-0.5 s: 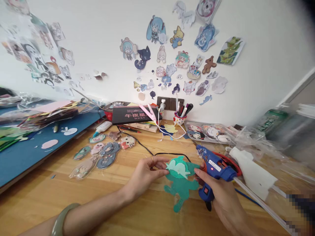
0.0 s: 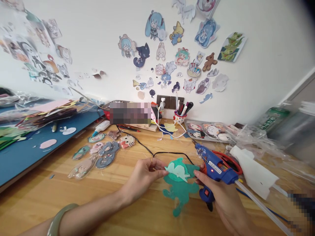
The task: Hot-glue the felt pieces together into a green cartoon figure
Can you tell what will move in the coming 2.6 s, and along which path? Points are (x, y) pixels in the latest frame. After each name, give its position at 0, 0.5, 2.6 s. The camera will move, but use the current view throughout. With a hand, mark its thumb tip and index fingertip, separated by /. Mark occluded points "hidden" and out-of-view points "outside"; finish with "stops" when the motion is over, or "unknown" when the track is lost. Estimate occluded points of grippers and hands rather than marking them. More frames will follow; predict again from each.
green felt cartoon figure: (180, 184) (187, 191) (182, 217)
blue hot glue gun: (216, 169) (218, 169) outside
left hand: (169, 171)/(166, 169) (171, 184)/(169, 187) (165, 193)/(171, 196)
right hand: (194, 169)/(199, 167) (197, 171)/(200, 170) (306, 101)/(285, 110)

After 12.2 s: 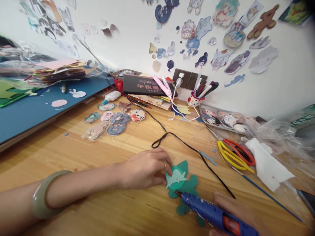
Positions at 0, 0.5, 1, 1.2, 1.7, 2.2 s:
blue hot glue gun: hidden hidden hidden (227, 209) (235, 180) (211, 158)
left hand: (167, 184)/(171, 178) (167, 183)/(172, 178) (167, 182)/(173, 179) (166, 182)/(173, 179) (168, 181)/(176, 181) (147, 159)/(149, 157)

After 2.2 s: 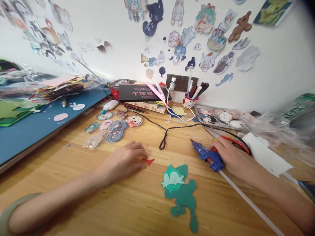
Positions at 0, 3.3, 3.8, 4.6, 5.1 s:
blue hot glue gun: (208, 156) hidden hidden (217, 171) (216, 171)
small red felt piece: (148, 161) (180, 157) (175, 146) (176, 155) (195, 167)
left hand: (145, 162)/(147, 161) (174, 156)/(175, 156) (170, 150)/(171, 149) (172, 154)/(173, 154) (191, 175)/(193, 170)

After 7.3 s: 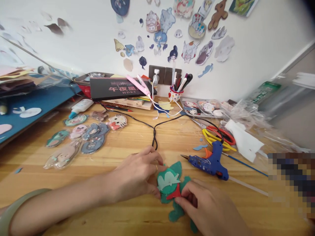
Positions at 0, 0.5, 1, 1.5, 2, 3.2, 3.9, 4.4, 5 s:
left hand: (161, 197)/(166, 176) (162, 203)/(168, 175) (169, 202)/(170, 173) (168, 197)/(169, 174) (168, 193)/(168, 174) stops
right hand: (181, 197)/(181, 201) (181, 201)/(184, 202) (186, 197)/(187, 198) (185, 197)/(187, 196) (186, 196)/(184, 197) (190, 189)/(183, 196) (190, 197)/(174, 199) (207, 198)/(188, 196) (199, 200)/(182, 200)

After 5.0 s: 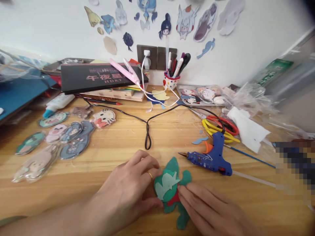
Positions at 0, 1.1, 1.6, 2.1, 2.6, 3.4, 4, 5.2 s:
blue hot glue gun: (212, 160) (212, 160) (212, 160) (212, 160) (212, 160) (215, 166) hidden (184, 2)
left hand: (162, 199)/(164, 176) (164, 200)/(165, 176) (164, 200)/(165, 174) (165, 203)/(164, 174) (164, 207)/(165, 175) (142, 143)/(139, 148) (168, 136)/(163, 141) (168, 78)/(167, 90)
right hand: (201, 209)/(180, 205) (204, 206)/(181, 199) (204, 205)/(182, 193) (193, 214)/(172, 208) (221, 190)/(207, 177) (217, 150)/(203, 148) outside (181, 81)/(170, 60)

